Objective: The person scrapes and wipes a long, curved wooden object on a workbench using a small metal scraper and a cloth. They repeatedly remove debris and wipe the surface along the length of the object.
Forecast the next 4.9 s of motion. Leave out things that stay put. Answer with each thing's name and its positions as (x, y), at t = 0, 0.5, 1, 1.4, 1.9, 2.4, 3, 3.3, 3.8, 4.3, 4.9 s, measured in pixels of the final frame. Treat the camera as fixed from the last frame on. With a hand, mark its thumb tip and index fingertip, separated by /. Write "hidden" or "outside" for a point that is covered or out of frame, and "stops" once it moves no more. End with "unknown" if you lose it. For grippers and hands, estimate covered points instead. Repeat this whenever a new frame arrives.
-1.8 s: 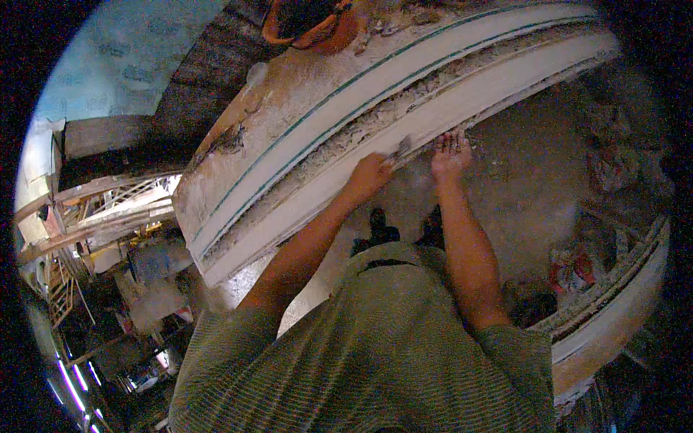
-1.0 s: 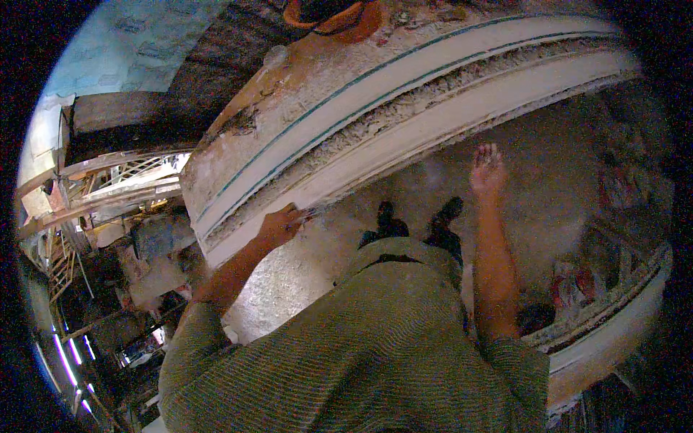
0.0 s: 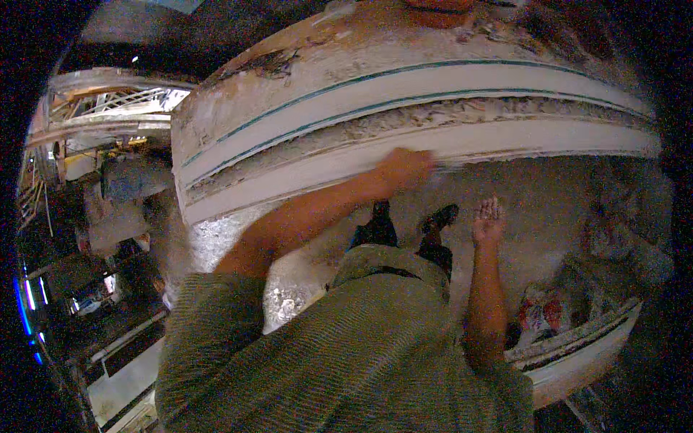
small metal scraper: (445, 169) (286, 206) (424, 168) (516, 152) (570, 148) (506, 158) (494, 156) (576, 151) (471, 161) (605, 150) (594, 137)
left hand: (427, 174)/(429, 165) (281, 220)/(285, 205) (394, 182)/(404, 169) (503, 161)/(503, 148) (559, 156)/(553, 152) (497, 165)/(504, 154) (486, 164)/(482, 153) (568, 154)/(565, 143) (462, 169)/(467, 154) (593, 152)/(589, 141) (591, 145)/(583, 139)
right hand: (503, 209)/(495, 197) (473, 215)/(465, 205) (492, 188)/(482, 177) (543, 187)/(534, 173) (565, 168)/(559, 152) (561, 195)/(552, 185) (566, 190)/(556, 176) (575, 184)/(566, 170) (567, 197)/(559, 186) (582, 191)/(573, 178) (603, 171)/(596, 158)

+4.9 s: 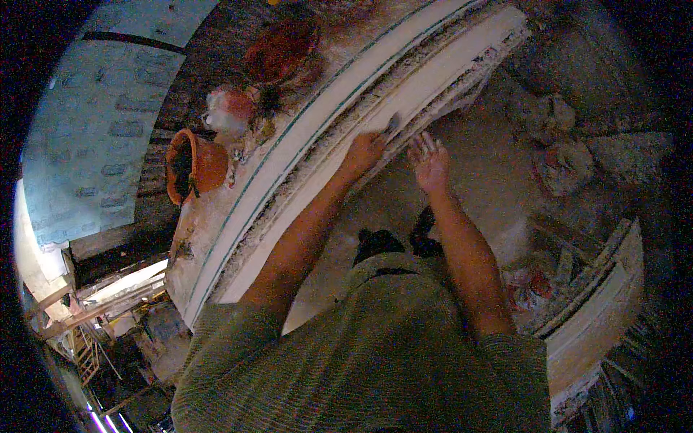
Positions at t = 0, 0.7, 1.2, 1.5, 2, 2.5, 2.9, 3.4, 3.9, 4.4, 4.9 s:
small metal scraper: (391, 126) (324, 169) (350, 145) (374, 120) (363, 131) (408, 89) (362, 115) (330, 212) (426, 120) (385, 148) (423, 111)
left hand: (386, 143)/(381, 141) (312, 184)/(316, 185) (344, 150)/(343, 157) (359, 130)/(359, 139) (365, 130)/(358, 140) (403, 96)/(396, 98) (357, 132)/(353, 124) (318, 233)/(319, 221) (411, 142)/(409, 131) (378, 165)/(377, 153) (414, 125)/(410, 116)
right hand: (441, 140)/(425, 132) (469, 163)/(458, 154) (470, 162)/(457, 154) (465, 148)/(451, 144) (486, 138)/(472, 133) (475, 135)/(459, 132) (521, 98)/(501, 90) (511, 126)/(497, 125) (471, 126)/(461, 129) (481, 118)/(466, 119) (500, 118)/(485, 115)

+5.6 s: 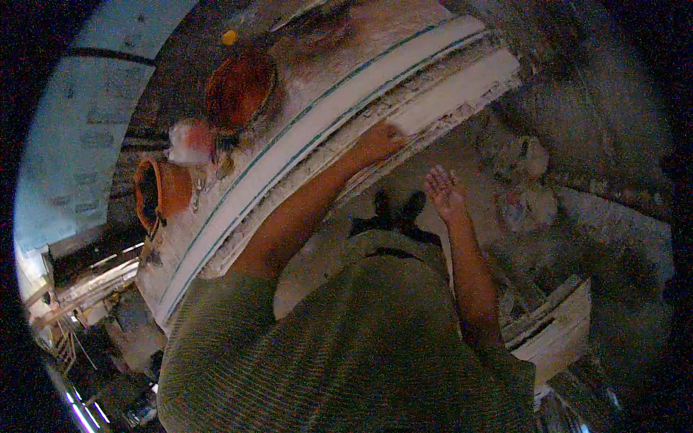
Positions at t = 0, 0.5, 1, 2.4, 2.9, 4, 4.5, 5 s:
small metal scraper: (413, 136) (364, 171) (384, 154) (464, 98) (475, 83) hidden (495, 102) (491, 109)
left hand: (400, 148)/(394, 141) (356, 187)/(352, 177) (373, 167)/(370, 159) (459, 110)/(452, 104) (474, 95)/(466, 92) (501, 100)/(491, 87) (478, 126)/(486, 127) (470, 132)/(476, 129)
right hand: (455, 174)/(441, 167) (437, 178)/(423, 175) (443, 161)/(429, 156) (532, 141)/(524, 134) (530, 140)/(520, 136) (520, 118)/(510, 114) (514, 113)/(507, 100) (513, 106)/(504, 96)

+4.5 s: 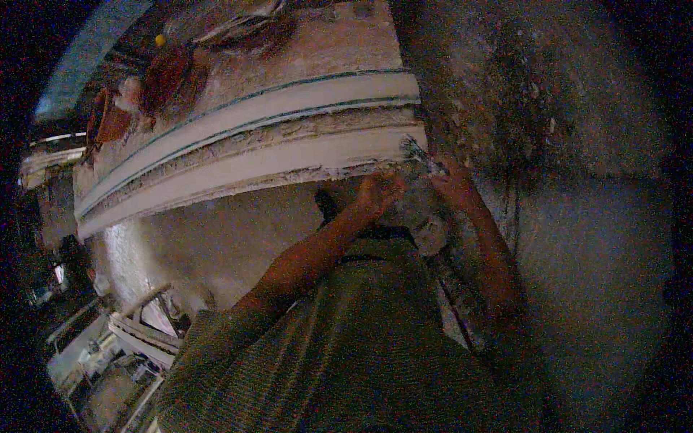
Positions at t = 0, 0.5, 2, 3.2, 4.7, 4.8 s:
small metal scraper: (420, 155) (409, 160) (412, 163) (384, 154) (402, 146) (383, 146)
left hand: (382, 169)/(390, 175) (381, 170)/(389, 171) (355, 170)/(361, 171) (341, 160)/(347, 158) (340, 177)/(344, 178) (340, 175)/(346, 177)
right hand: (434, 176)/(436, 160) (436, 169)/(434, 154) (435, 171)/(427, 156) (403, 161)/(402, 150) (425, 156)/(409, 143) (414, 154)/(394, 145)

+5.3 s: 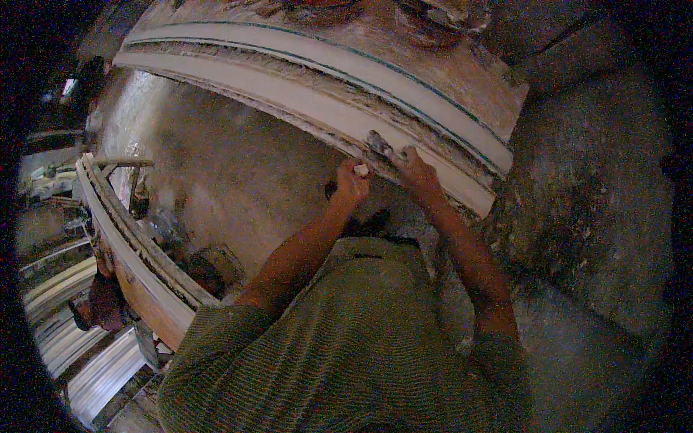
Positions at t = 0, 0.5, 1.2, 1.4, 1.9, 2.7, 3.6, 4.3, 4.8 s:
small metal scraper: (383, 147) (450, 159) (456, 134) (393, 91) (313, 49) (244, 50) (178, 39) (151, 23) (139, 36)
small white plaster lump: (361, 170) (295, 224) hidden hidden hidden hidden hidden hidden hidden
left hand: (353, 157)/(359, 159) (298, 213)/(301, 210) (294, 277)/(296, 276) (269, 246)/(272, 243) (240, 184)/(245, 182) (186, 177)/(191, 178) (140, 126)/(147, 126) (134, 110)/(138, 115) (136, 92)/(140, 96)
right hand: (404, 168)/(391, 150) (451, 177)/(457, 156) (480, 153)/(476, 134) (415, 99)/(403, 86) (320, 45)/(306, 40) (230, 52)/(237, 46) (165, 44)/(163, 38) (145, 27)/(142, 26) (134, 37)/(134, 36)

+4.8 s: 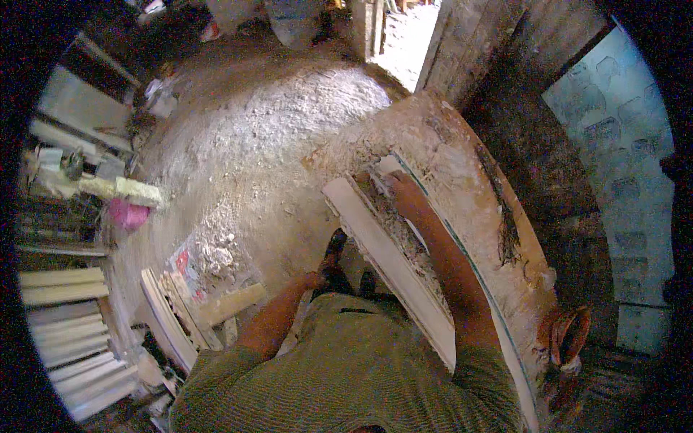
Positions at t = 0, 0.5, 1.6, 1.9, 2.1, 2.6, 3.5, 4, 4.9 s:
small metal scraper: (384, 179) (406, 225) (460, 201) (460, 201) (460, 201) (460, 201) (460, 201) (460, 201) hidden
left hand: (330, 278)/(326, 278) (291, 233)/(295, 238) (368, 149)/(367, 151) (367, 147)/(367, 152) (366, 152)/(364, 156) (421, 281)/(417, 296) (427, 278)/(424, 288) (418, 285)/(415, 292) (375, 165)/(374, 161)
right hand: (391, 191)/(388, 180) (400, 225)/(405, 217) (511, 201)/(511, 197) (523, 254)/(522, 247) (520, 298)/(520, 289) (570, 170)/(565, 161) (372, 40)/(368, 46) (347, 45)/(343, 56) (440, 153)/(445, 139)

